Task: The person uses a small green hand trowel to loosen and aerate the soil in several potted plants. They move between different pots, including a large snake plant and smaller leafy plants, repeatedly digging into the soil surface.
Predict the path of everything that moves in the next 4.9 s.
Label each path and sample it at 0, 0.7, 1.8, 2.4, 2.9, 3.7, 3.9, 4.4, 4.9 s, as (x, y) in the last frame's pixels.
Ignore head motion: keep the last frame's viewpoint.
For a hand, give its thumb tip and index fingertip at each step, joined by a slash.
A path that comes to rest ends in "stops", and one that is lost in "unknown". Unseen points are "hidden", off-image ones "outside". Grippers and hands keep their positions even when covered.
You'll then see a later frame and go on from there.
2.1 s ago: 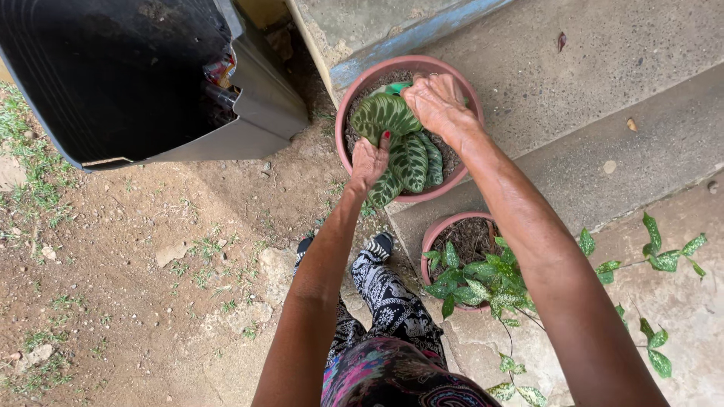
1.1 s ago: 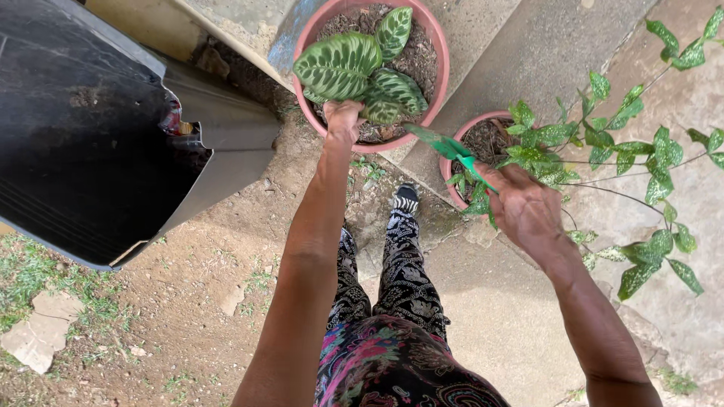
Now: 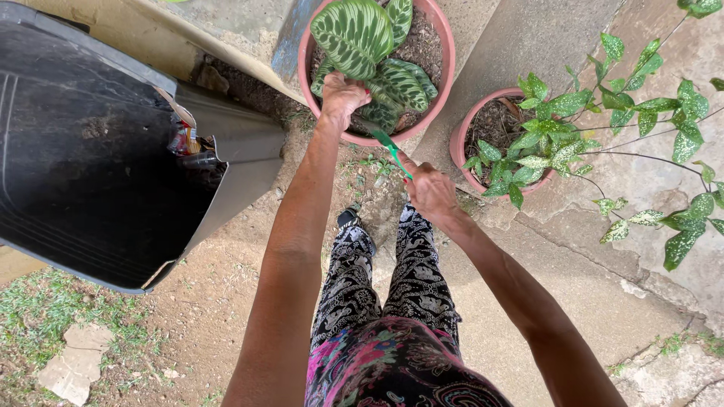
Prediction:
green hand trowel: (390, 148) (400, 140) (448, 123) (390, 134) (369, 125) (454, 114) (456, 106) (487, 81) (450, 46)
left hand: (365, 90)/(366, 74) (359, 56)/(363, 67) (371, 101)/(364, 92) (368, 84)/(363, 74) (365, 86)/(364, 74) (378, 100)/(360, 91) (373, 98)/(365, 102) (407, 96)/(411, 91) (384, 110)/(365, 114)
right hand: (408, 174)/(398, 149) (419, 161)/(412, 143) (461, 148)/(463, 135) (422, 153)/(411, 139) (396, 151)/(381, 122) (482, 142)/(469, 125) (474, 125)/(467, 112) (517, 121)/(504, 97) (475, 77)/(463, 60)

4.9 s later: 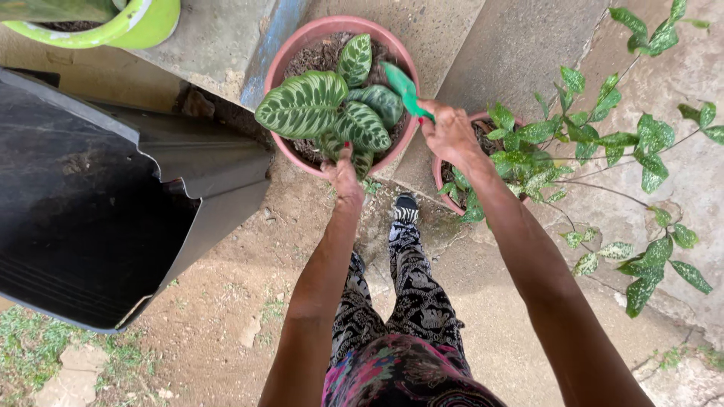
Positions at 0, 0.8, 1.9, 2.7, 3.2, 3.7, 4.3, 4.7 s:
green hand trowel: (407, 94) (394, 61) (411, 89) (424, 183) (475, 234) (567, 296) (663, 278) (636, 223)
left hand: (352, 151)/(334, 154) (311, 128)/(298, 113) (319, 134)/(297, 129) (359, 171)/(346, 157) (431, 209)/(428, 202) (522, 243)/(509, 232) (558, 229)/(556, 225) (567, 206)/(566, 205)
right hand: (433, 123)/(421, 107) (418, 81)/(401, 63) (435, 120)/(424, 99) (428, 223)/(431, 204) (475, 275)/(481, 255) (574, 330)/(577, 311) (667, 316)/(662, 291) (652, 251)/(644, 231)

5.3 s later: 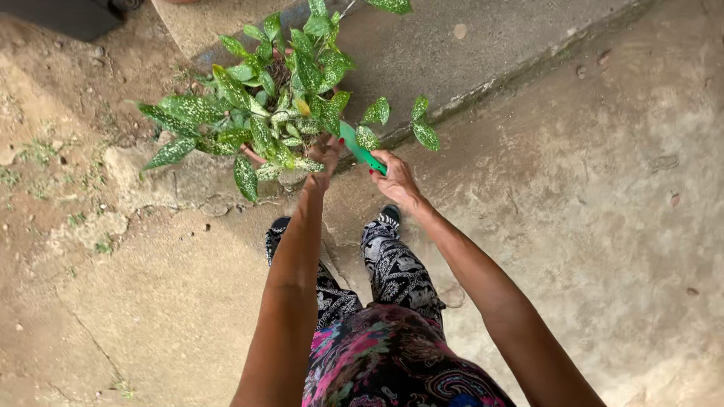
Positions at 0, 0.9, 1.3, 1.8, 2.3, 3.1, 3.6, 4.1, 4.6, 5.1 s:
green hand trowel: (361, 150) (355, 120) (348, 105) (340, 86) (339, 77) (346, 102) (341, 126) (332, 146) stops
left hand: (330, 142)/(333, 144) (301, 83)/(298, 75) (304, 77)/(301, 73) (312, 74)/(302, 57) (318, 85)/(303, 81) (320, 97)/(307, 80) (323, 125)/(317, 113) (308, 142)/(311, 129) (300, 126)/(309, 120) (281, 156)/(282, 151)
right hand: (376, 170)/(375, 149) (357, 123)/(349, 110) (352, 99)/(337, 76) (353, 95)/(347, 90) (357, 88)/(346, 79) (369, 107)/(359, 99) (374, 122)/(380, 115) (358, 143)/(345, 139) (356, 153)/(344, 147) (352, 151)/(342, 145)

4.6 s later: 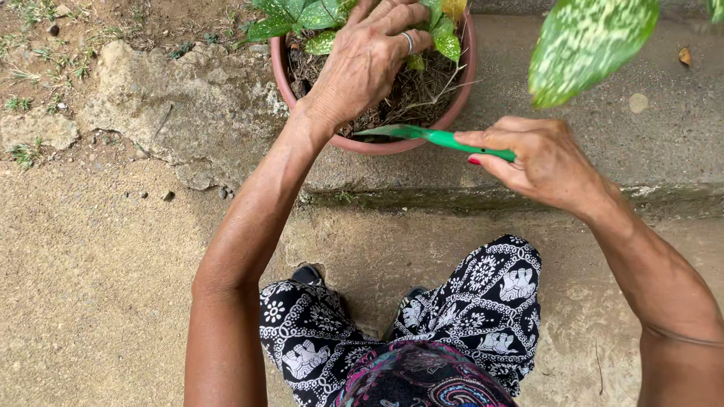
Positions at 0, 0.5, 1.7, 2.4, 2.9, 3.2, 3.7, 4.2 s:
green hand trowel: (432, 137) (431, 127) (324, 98) (298, 50) (287, 37) (285, 55) (328, 81) (299, 41)
left hand: (399, 48)/(428, 39) (321, 110)/(328, 104) (307, 121)/(292, 78) (296, 84)/(280, 49) (289, 84)/(274, 39) (282, 91)/(271, 38) (286, 93)/(282, 50) (288, 71)/(281, 32)
right hand: (478, 164)/(462, 141) (477, 155)/(465, 130) (377, 114)/(359, 104) (337, 61)/(352, 60) (335, 28)/(341, 35) (324, 50)/(351, 57) (388, 79)/(367, 75) (345, 34)/(343, 29)

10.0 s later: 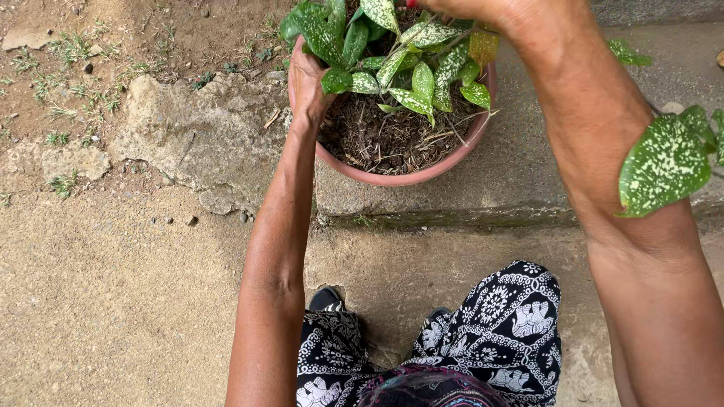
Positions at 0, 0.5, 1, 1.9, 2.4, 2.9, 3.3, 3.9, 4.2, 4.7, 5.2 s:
left hand: (332, 58)/(315, 40) (336, 55)/(328, 51) (324, 59)/(323, 46) (325, 61)/(325, 58) (503, 169)/(490, 143) unknown

